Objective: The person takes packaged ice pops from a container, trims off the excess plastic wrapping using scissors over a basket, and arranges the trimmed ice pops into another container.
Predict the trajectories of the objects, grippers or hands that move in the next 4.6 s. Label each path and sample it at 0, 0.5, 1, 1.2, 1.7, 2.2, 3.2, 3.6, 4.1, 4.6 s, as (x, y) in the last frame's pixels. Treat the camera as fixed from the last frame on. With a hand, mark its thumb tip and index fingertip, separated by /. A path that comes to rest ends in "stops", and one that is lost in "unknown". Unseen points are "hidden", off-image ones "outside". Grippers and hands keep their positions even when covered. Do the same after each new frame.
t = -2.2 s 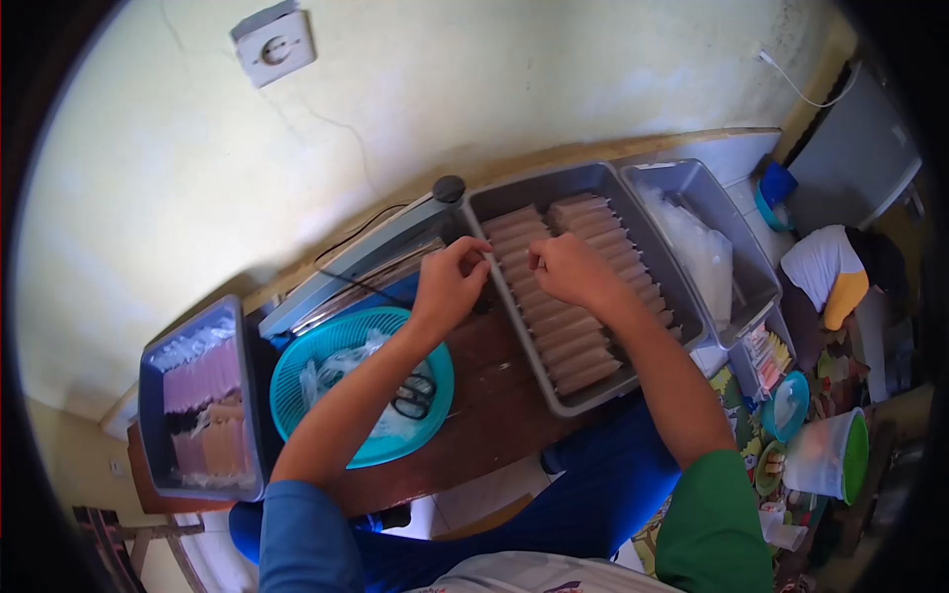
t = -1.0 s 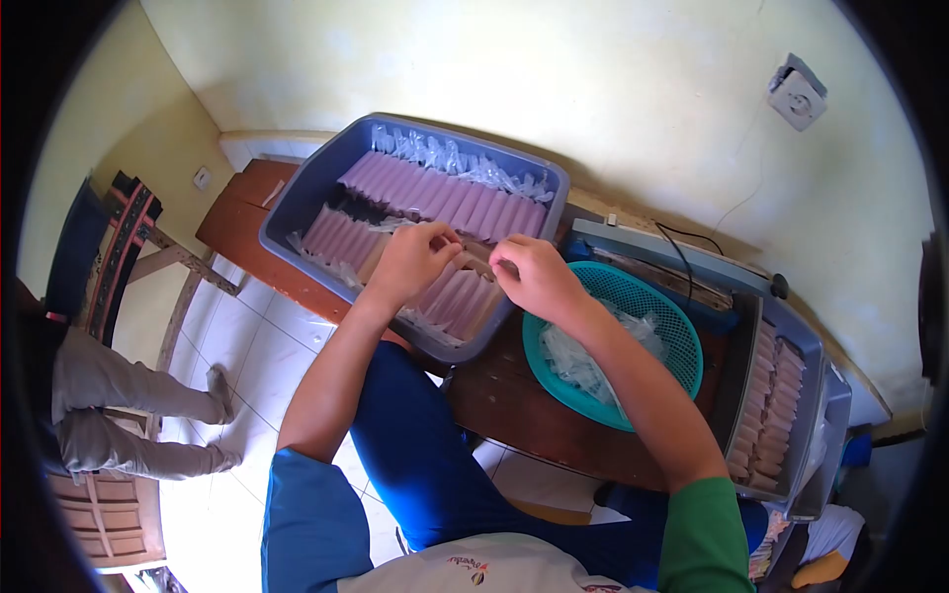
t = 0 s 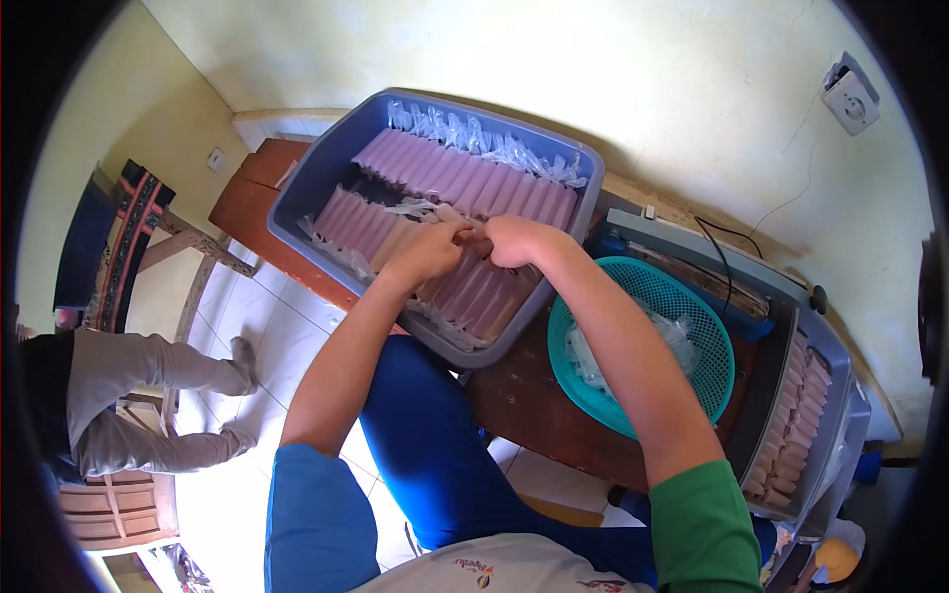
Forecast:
black-handled scissors: (650, 370) (650, 370) (650, 370) (650, 370) (650, 370) (650, 370) (650, 370) (650, 370) (654, 377) (696, 392)
light brown wrapped ice pop: (477, 242) (486, 215) (605, 301) (665, 362) (675, 407) (664, 411) (657, 427) (645, 375) (648, 370) (646, 344)
left hand: (455, 248)/(468, 230) (467, 222)/(469, 208) (582, 262)/(577, 258) (656, 301)/(658, 294) (701, 365)/(699, 368) (696, 392)/(696, 399) (692, 403)/(690, 413) (674, 351)/(670, 344) (675, 345)/(669, 332) (674, 324)/(661, 310)
right hand: (501, 255)/(477, 250) (487, 227)/(478, 220) (619, 349)/(618, 331) (668, 413)/(678, 398) (698, 428)/(701, 413) (688, 400)/(683, 381) (706, 388)/(695, 386) (672, 384)/(672, 372) (671, 378)/(672, 364) (695, 426)/(704, 393)

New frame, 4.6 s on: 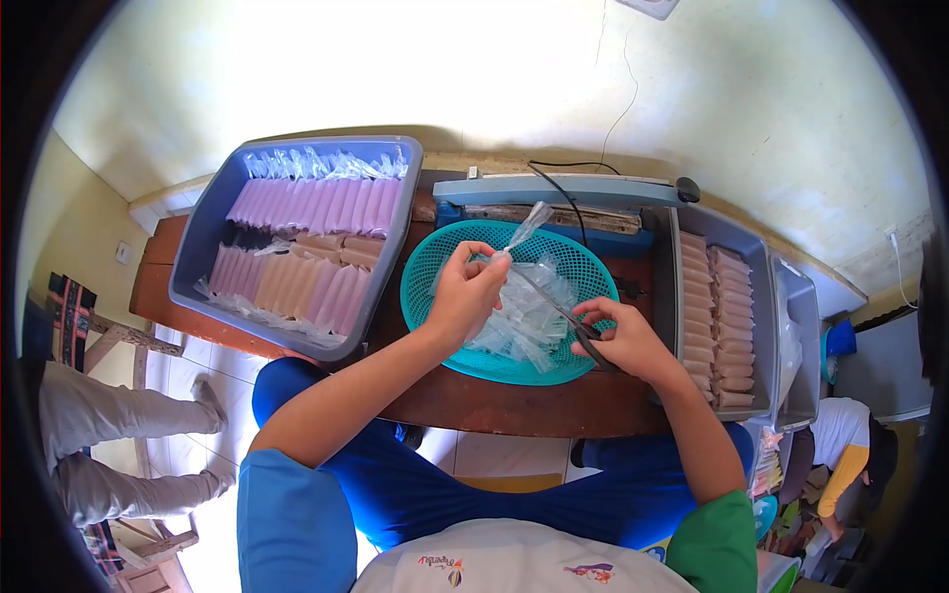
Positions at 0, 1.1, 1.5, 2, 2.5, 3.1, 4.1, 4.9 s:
black-handled scissors: (571, 320) (580, 321) (579, 322) (577, 324) (576, 326) (575, 326) (551, 327) hidden
light brown wrapped ice pop: (488, 289) (498, 279) (501, 283) (502, 288) (501, 290) (502, 290) (502, 290) (610, 326)
left hand: (507, 260)/(496, 254) (515, 286)/(515, 264) (519, 290)/(522, 268) (519, 294)/(525, 274) (519, 295)/(526, 276) (520, 297)/(526, 277) (519, 287)/(513, 267) (632, 323)/(620, 294)
right hand: (574, 352)/(577, 318) (568, 343)/(562, 330) (568, 340)/(561, 332) (568, 338)/(560, 336) (568, 338)/(561, 339) (568, 340)/(561, 341) (563, 351)/(560, 337) (638, 312)/(636, 293)

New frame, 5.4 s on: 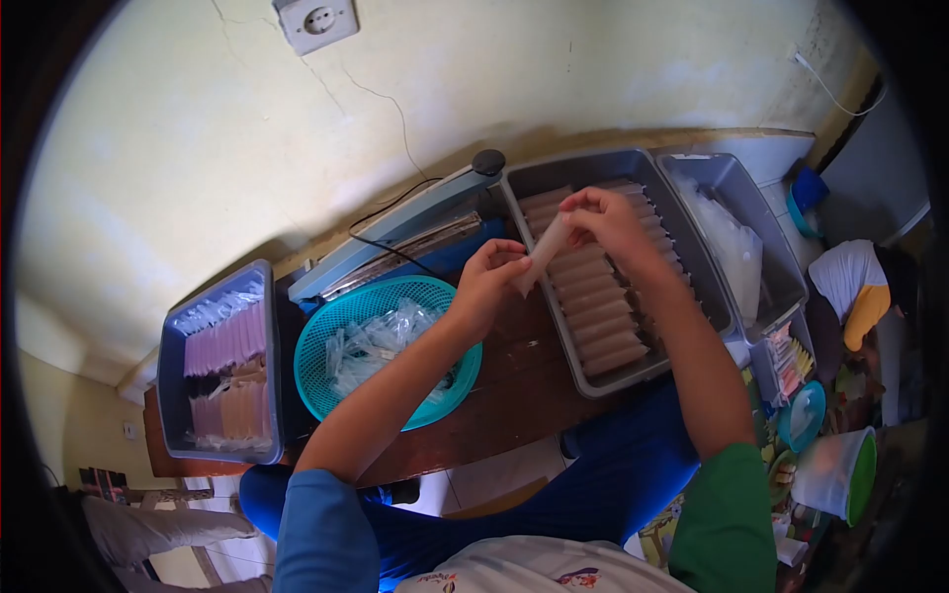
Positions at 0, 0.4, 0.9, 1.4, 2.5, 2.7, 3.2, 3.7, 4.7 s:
light brown wrapped ice pop: (544, 251) (593, 189) (608, 181) stops
left hand: (528, 260)/(522, 249) (572, 197)/(560, 186) (593, 186)/(583, 174) (601, 189)/(595, 179) (593, 200)/(591, 184) (593, 203)/(593, 187) (594, 205)/(595, 195) (592, 193)/(587, 182) (593, 195)/(589, 186)
right hand: (564, 214)/(562, 209) (620, 173)/(624, 173) (629, 187)/(635, 172) (631, 191)/(636, 169) (635, 197)/(630, 175) (630, 197)/(627, 175) (634, 197)/(631, 176) (640, 192)/(633, 181) (641, 190)/(634, 181)

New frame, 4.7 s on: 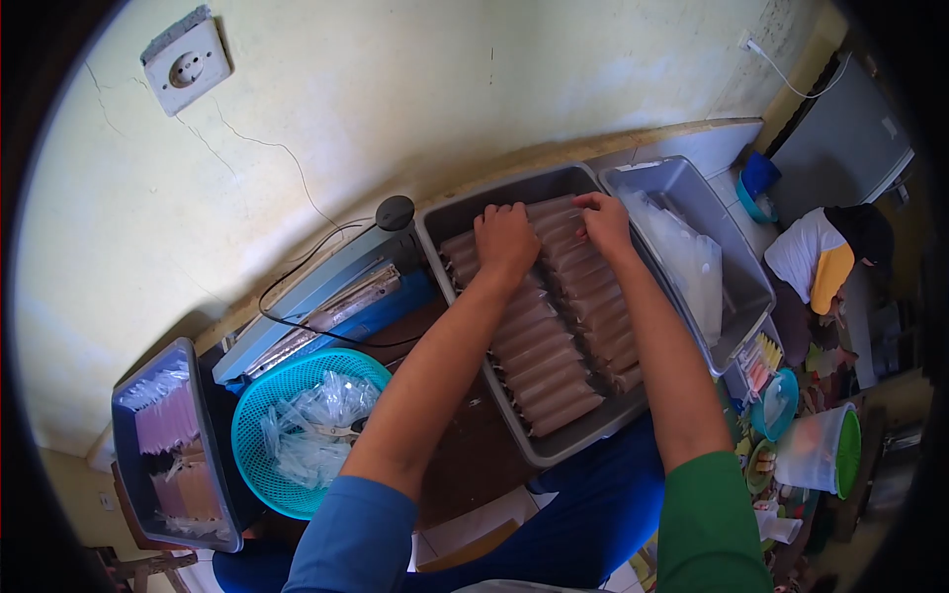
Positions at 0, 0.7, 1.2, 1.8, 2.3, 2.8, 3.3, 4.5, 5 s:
light brown wrapped ice pop: hidden hidden (212, 456) (212, 456) (212, 456) (212, 456) (209, 454) (181, 448) (170, 456)
left hand: (527, 227)/(522, 217) (467, 323)/(456, 318) (302, 477)/(295, 469) (214, 509)/(214, 502) (186, 467)/(187, 460) (206, 455)/(207, 449) (213, 464)/(219, 456) (187, 452)/(187, 436) (168, 460)/(172, 434)
right hand: (583, 213)/(574, 202) (519, 298)/(521, 289) (381, 427)/(388, 418) (250, 490)/(255, 483) (198, 476)/(198, 474) (211, 454)/(211, 449) (215, 454)/(215, 448) (181, 450)/(176, 444) (172, 466)/(166, 457)

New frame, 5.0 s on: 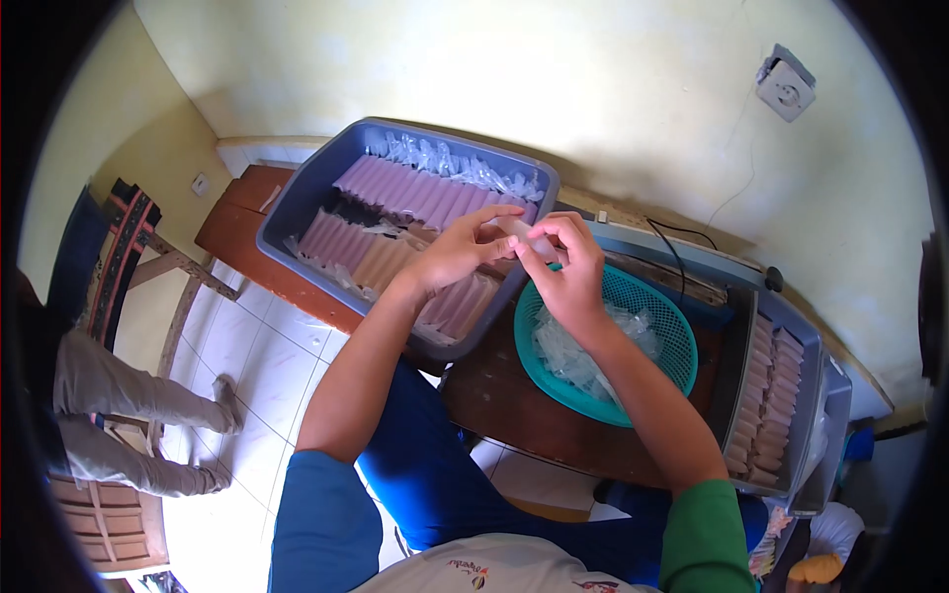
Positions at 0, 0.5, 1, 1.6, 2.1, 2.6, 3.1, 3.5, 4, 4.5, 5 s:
black-handled scissors: (607, 363) (607, 363) (607, 363) (620, 366) (632, 372) stops
light brown wrapped ice pop: (529, 237) (581, 320) (606, 337) (595, 332) (655, 339) (658, 346) (664, 340) (665, 328) (655, 334) (586, 367) (593, 366)
left hand: (516, 236)/(520, 222) (585, 291)/(593, 285) (616, 314)/(623, 301) (610, 307)/(617, 302) (633, 331)/(635, 329) (633, 335)/(637, 340) (637, 349)/(633, 356) (638, 361)/(634, 368) (634, 369)/(632, 374) (614, 329)/(620, 341) (613, 334)/(627, 340)
right hand: (522, 246)/(535, 236) (613, 348)/(616, 330) (626, 374)/(630, 357) (638, 386)/(633, 361) (626, 341)/(626, 323) (633, 341)/(630, 326) (642, 330)/(637, 326) (650, 323)/(645, 322) (660, 316)/(653, 323) (630, 356)/(635, 353) (636, 328)/(631, 325)

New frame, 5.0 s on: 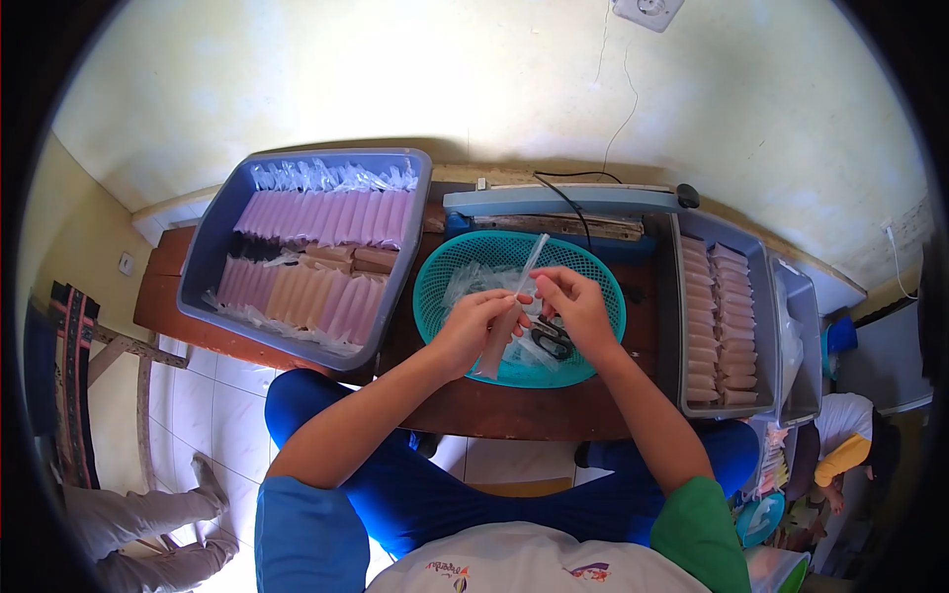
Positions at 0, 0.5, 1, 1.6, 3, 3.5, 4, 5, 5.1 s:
black-handled scissors: (541, 331) (541, 331) (538, 329) (561, 322) (572, 338) (570, 340) (569, 341) (540, 329) (546, 333)
light brown wrapped ice pop: (500, 337) (506, 349) (498, 331) (492, 321) (498, 302) (500, 306) (505, 306) (507, 311) (514, 314)
left hand: (510, 298)/(530, 300) (527, 317)/(541, 324) (508, 290)/(510, 293) (500, 280)/(508, 282) (516, 304)/(516, 288) (520, 307)/(522, 292) (519, 310)/(514, 291) (519, 294)/(517, 281) (523, 293)/(520, 279)
right hand: (535, 285)/(531, 284) (534, 281)/(531, 293) (551, 335)/(550, 321) (585, 344)/(568, 311) (565, 357)/(565, 350) (562, 357)/(562, 354) (563, 355)/(560, 356) (551, 325)/(551, 312) (555, 324)/(554, 306)

